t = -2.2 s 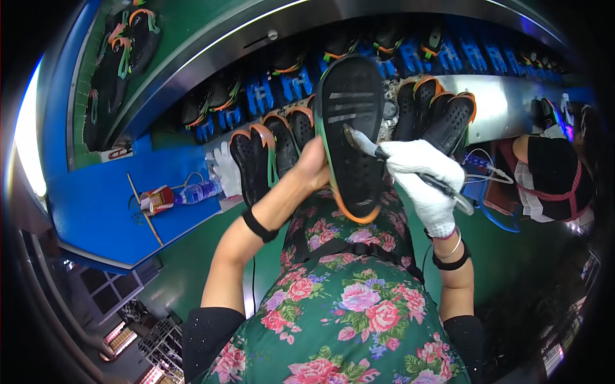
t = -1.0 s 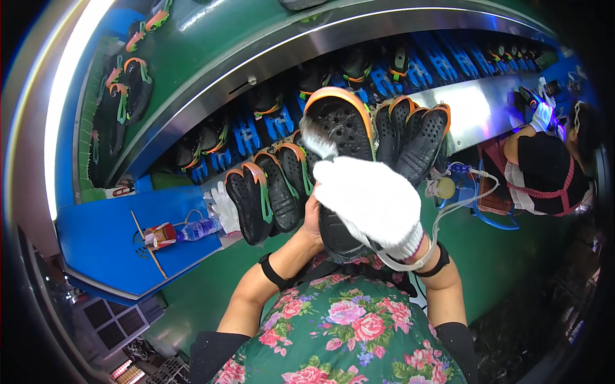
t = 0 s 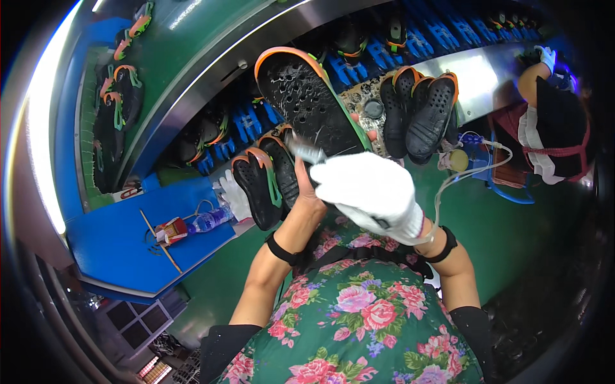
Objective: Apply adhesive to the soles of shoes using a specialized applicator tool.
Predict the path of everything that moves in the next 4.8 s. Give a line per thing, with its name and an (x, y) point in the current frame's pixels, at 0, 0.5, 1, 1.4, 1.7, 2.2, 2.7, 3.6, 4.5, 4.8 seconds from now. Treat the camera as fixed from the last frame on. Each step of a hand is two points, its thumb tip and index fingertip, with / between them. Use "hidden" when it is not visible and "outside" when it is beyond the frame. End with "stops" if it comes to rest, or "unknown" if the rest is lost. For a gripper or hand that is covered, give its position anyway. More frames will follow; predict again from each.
glue applicator brush with hose: (346, 180) (346, 170) (351, 207) (361, 206) (356, 228) (361, 220) (378, 185) (410, 157) (417, 133) (424, 137)
black sole with orange and green trim: (315, 120) (287, 116) (294, 115) (311, 118) (326, 125) (363, 130) (336, 130) (184, 102) (153, 54) (153, 54)
black sole with orange and green trim: hidden hidden hidden hidden hidden hidden hidden outside (202, 43) (244, 172)
left hand: (290, 132)/(346, 112) (263, 125)/(310, 91) (259, 121)/(325, 91) (269, 121)/(346, 113) (277, 114)/(347, 107) (306, 118)/(341, 118) (296, 124)/(343, 120) (139, 151)/(208, 75) (220, 84)/(199, 89) (191, 137)/(194, 123)
right hand: (338, 195)/(323, 188) (345, 190)/(332, 180) (347, 217)/(336, 209) (353, 216)/(344, 210) (354, 244)/(340, 242) (359, 237)/(344, 236) (363, 193)/(360, 189) (401, 166)/(397, 154) (423, 138)/(418, 119) (431, 148)/(433, 124)

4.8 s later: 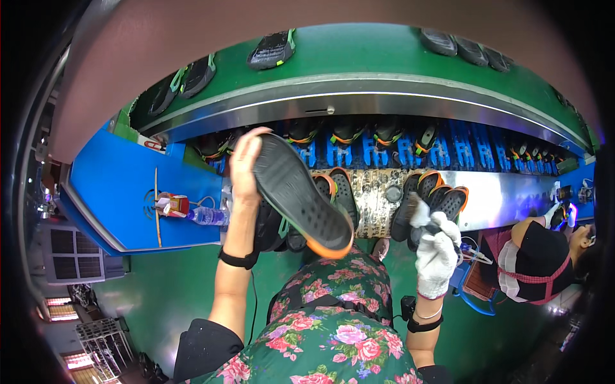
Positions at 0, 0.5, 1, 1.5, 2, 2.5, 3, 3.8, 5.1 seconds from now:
glue applicator brush with hose: (434, 230) (376, 240) (382, 225) (386, 213) (359, 229) (372, 229) (372, 229) (360, 250) (370, 257)
black sole with orange and green trim: (303, 197) (339, 253) (354, 222) (358, 225) (356, 204) (339, 202) (354, 194) (367, 183) (367, 176)
left hand: (258, 140)/(265, 131) (305, 218)/(358, 239) (307, 199)/(358, 194) (314, 204)/(364, 203) (311, 194)/(361, 191) (298, 184)/(334, 181) (310, 171)/(353, 170) (306, 166)/(370, 180) (283, 164)/(361, 174)
right hand: (436, 240)/(444, 224) (365, 244)/(366, 232) (373, 223)/(369, 209) (380, 222)/(377, 211) (347, 239)/(342, 224) (362, 238)/(361, 223) (361, 239)/(359, 226) (352, 260)/(347, 249) (359, 262)/(361, 252)

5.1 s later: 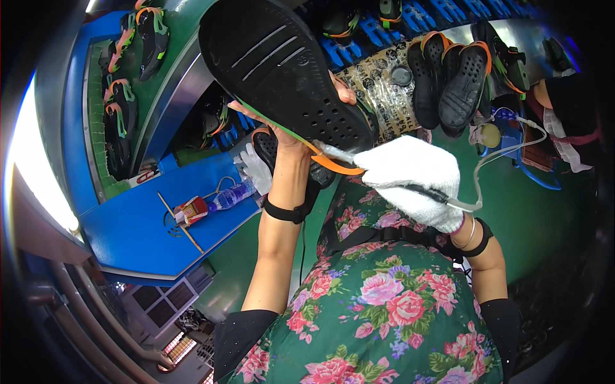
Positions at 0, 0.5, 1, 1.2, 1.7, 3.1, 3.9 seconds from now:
glue applicator brush with hose: (384, 179) (388, 187) (390, 176) (387, 186) (383, 201) (441, 170) (450, 127)
black sole with orange and green trim: (288, 84) (294, 80) (305, 86) (306, 90) (337, 97) (360, 127) (382, 125)
left hand: (223, 125)/(318, 77) (225, 115)/(323, 69) (227, 106)/(330, 63) (228, 102)/(325, 55) (251, 69)/(345, 48) (312, 133)/(360, 122) (349, 121)/(399, 113)
right hand: (374, 190)/(367, 179) (375, 193)/(362, 183) (379, 182)/(374, 177) (377, 187)/(370, 182) (386, 214)/(371, 208) (425, 174)/(426, 157) (439, 144)/(433, 118)

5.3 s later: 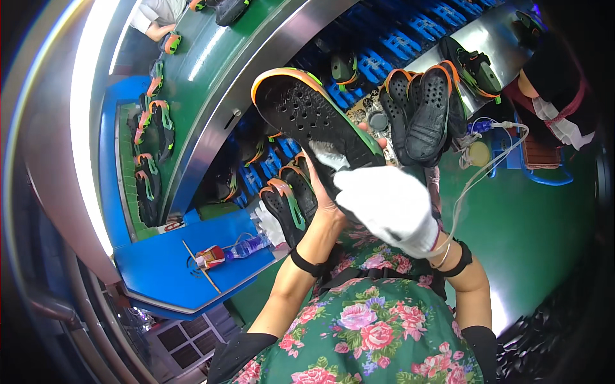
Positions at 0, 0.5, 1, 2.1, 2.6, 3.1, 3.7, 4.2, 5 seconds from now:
glue applicator brush with hose: (365, 192) (362, 213) (361, 211) (347, 216) (354, 192) (372, 153) (401, 158) (412, 150) (356, 176)
black sole with orange and green trim: (317, 134) (304, 138) (300, 134) (363, 136) (336, 140) (236, 160) (170, 103) stops
black sole with orange and green trim: (232, 10) (232, 10) (232, 10) (232, 10) (232, 10) (232, 10) (232, 10) (210, 119) (344, 209)
left hand: (299, 148)/(355, 123) (285, 145)/(338, 119) (270, 147)/(324, 111) (296, 138)/(337, 132) (290, 149)/(331, 136) (205, 212)/(259, 153) (227, 38)/(210, 43) (176, 157)/(172, 154) (307, 188)/(363, 192)
right hand: (353, 209)/(348, 192) (356, 224)/(346, 211) (358, 222)/(341, 215) (346, 235)/(330, 226) (347, 200)/(339, 196) (378, 163)/(371, 153) (395, 162)/(388, 155) (412, 154)/(406, 144) (352, 186)/(344, 171)

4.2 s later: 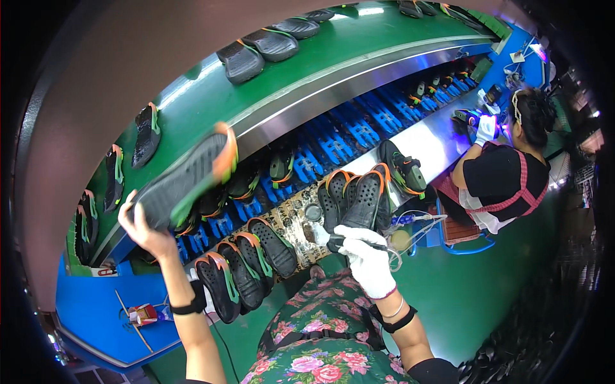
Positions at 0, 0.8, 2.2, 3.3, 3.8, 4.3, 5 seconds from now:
glue applicator brush with hose: (351, 243) (309, 263) (278, 276) (283, 300) (290, 303) (303, 298) (303, 301)
black sole with orange and green trim: (183, 182) (287, 288) (273, 250) (248, 248) (244, 243) stops
left hand: (135, 205)/(131, 199) (251, 264)/(303, 273) (246, 255)/(280, 237) (212, 244)/(276, 239) (199, 239)/(268, 234) (192, 247)/(260, 225) (194, 247)/(262, 226)
right hand: (350, 246)/(346, 238) (304, 270)/(300, 259) (276, 285)/(264, 271) (279, 309)/(265, 302) (286, 310)/(274, 303) (294, 307)/(287, 300) (295, 307)/(289, 301)

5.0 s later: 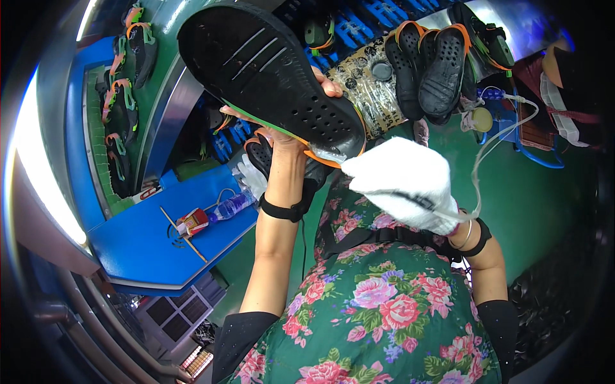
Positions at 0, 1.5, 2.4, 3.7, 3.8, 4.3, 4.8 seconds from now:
glue applicator brush with hose: (380, 182) (377, 183) (379, 189) (419, 138) (409, 120) (400, 102) (386, 144)
black sole with orange and green trim: (271, 82) (301, 85) (376, 113) (351, 104) (357, 104) (356, 104) (346, 69)
left hand: (220, 125)/(312, 75) (231, 100)/(329, 68) (326, 79)/(367, 88) (307, 109)/(373, 92) (316, 107)/(383, 94) (320, 113)/(372, 97) (305, 88)/(379, 66)
right hand: (367, 191)/(360, 182) (373, 191)/(360, 187) (374, 204)/(358, 203) (405, 147)/(400, 128) (403, 136)/(393, 116) (392, 123)/(372, 95) (383, 158)/(365, 128)

